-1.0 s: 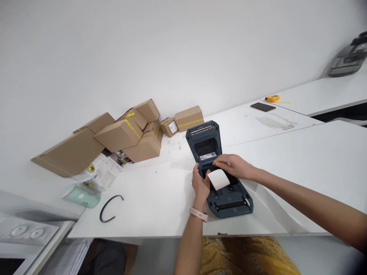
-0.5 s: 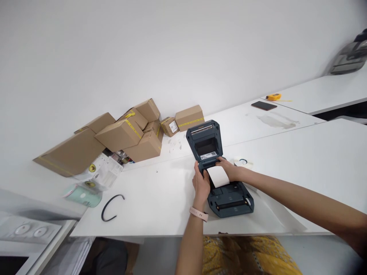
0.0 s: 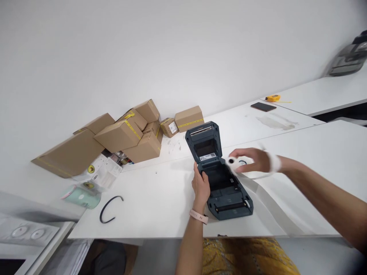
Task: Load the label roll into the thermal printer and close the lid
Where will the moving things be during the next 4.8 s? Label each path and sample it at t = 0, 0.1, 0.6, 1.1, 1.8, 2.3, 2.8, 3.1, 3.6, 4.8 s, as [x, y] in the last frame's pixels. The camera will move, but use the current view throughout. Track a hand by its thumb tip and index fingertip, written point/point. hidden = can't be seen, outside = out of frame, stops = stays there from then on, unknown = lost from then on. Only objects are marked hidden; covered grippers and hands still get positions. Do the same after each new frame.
small narrow white paper roll: [233, 163] [249, 158] [264, 168] [260, 168] stops
large wide white label roll: [243, 167] [243, 167] [243, 167] [243, 167] [250, 162] [216, 176] stops
left hand: [202, 172]/[196, 163] [202, 172]/[196, 163] [204, 171]/[198, 163] [203, 172]/[198, 163] [203, 172]/[197, 163] [203, 172]/[196, 161] [204, 173]/[197, 162] [204, 173]/[199, 162] [205, 173]/[203, 167] [252, 238]/[238, 205]
right hand: [236, 170]/[230, 163] [247, 165]/[242, 157] [262, 170]/[261, 165] [272, 160]/[265, 152] [252, 165]/[240, 151] [223, 186]/[207, 173] [219, 188]/[207, 174] [219, 189]/[208, 177] [217, 189]/[205, 174] [215, 124]/[208, 126]

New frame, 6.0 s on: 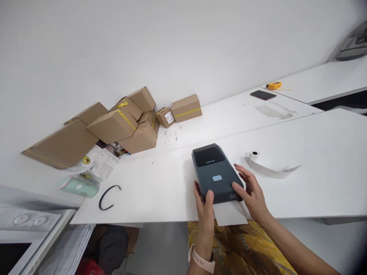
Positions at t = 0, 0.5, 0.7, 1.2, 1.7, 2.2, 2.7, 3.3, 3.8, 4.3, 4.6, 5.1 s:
left hand: [207, 188]/[196, 180] [207, 188]/[201, 181] [208, 190]/[200, 183] [207, 189]/[201, 182] [208, 190]/[202, 183] [214, 221]/[216, 214] [237, 216]/[248, 227] [236, 218]/[251, 229] [194, 203]/[197, 199] [201, 189]/[194, 178] [182, 157]/[185, 150] [199, 162]/[194, 156]
right hand: [233, 182]/[234, 169] [234, 183]/[233, 169] [234, 184]/[234, 169] [234, 182]/[232, 168] [233, 182]/[231, 168] [228, 187]/[218, 178] [232, 183]/[217, 175] [227, 187]/[216, 182] [232, 187]/[224, 173] [238, 179]/[231, 162] [221, 137]/[208, 133] [197, 99]/[198, 109]

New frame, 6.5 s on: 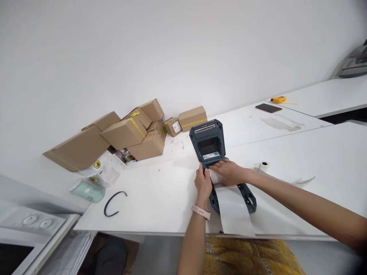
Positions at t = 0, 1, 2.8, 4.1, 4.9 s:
small narrow white paper roll: [264, 167] hidden hidden [221, 175] hidden
large wide white label roll: [220, 176] [243, 164] hidden hidden [244, 169]
left hand: [205, 169]/[202, 163] [207, 168]/[198, 159] [208, 168]/[201, 160] [211, 168]/[201, 161] [213, 188]/[216, 174]
right hand: [223, 182]/[211, 170] [254, 171]/[229, 157] unknown

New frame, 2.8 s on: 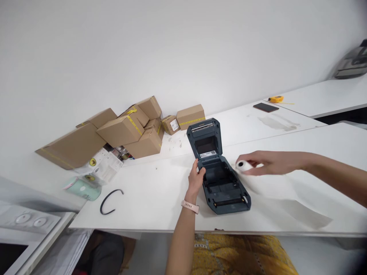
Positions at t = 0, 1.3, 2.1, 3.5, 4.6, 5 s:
left hand: [205, 167]/[198, 159] [208, 167]/[199, 160] [210, 187]/[212, 173] [225, 219]/[234, 216] [228, 220]/[236, 221] [230, 225]/[231, 218]

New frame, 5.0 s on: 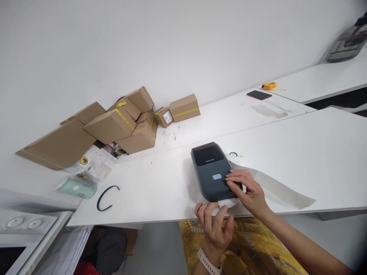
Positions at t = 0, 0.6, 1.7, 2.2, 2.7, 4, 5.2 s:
left hand: [223, 212]/[224, 205] [207, 182]/[198, 172] [236, 199]/[244, 209] [198, 205]/[200, 201] [208, 196]/[197, 184] [201, 159]/[192, 153] [197, 162]/[190, 152]
right hand: [230, 183]/[228, 179] [230, 179]/[231, 166] [229, 180]/[231, 167] [225, 189]/[217, 178] [224, 187]/[217, 177] [207, 114]/[208, 110] [212, 166]/[210, 161]

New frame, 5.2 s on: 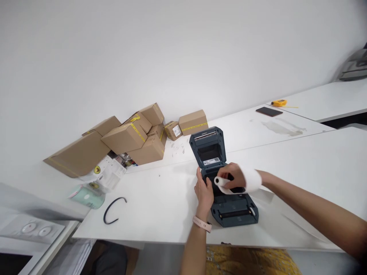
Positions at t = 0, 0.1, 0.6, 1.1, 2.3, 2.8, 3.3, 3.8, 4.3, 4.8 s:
small narrow white paper roll: [221, 183] [233, 168] [270, 176] [264, 176] hidden hidden [265, 175] stops
large wide white label roll: [246, 177] [246, 177] [246, 177] [246, 177] [251, 173] [221, 182] stops
left hand: [207, 179]/[200, 168] [207, 178]/[200, 168] [207, 178]/[201, 168] [208, 177]/[202, 169] [207, 177]/[204, 168] [206, 178]/[209, 175] [206, 179]/[206, 172] [208, 179]/[208, 173] [206, 188]/[200, 180] [226, 196]/[230, 191]
right hand: [223, 184]/[221, 179] [235, 174]/[229, 167] [267, 177]/[268, 173] [272, 179]/[264, 172] [257, 178]/[241, 164] [226, 193]/[213, 179] unknown

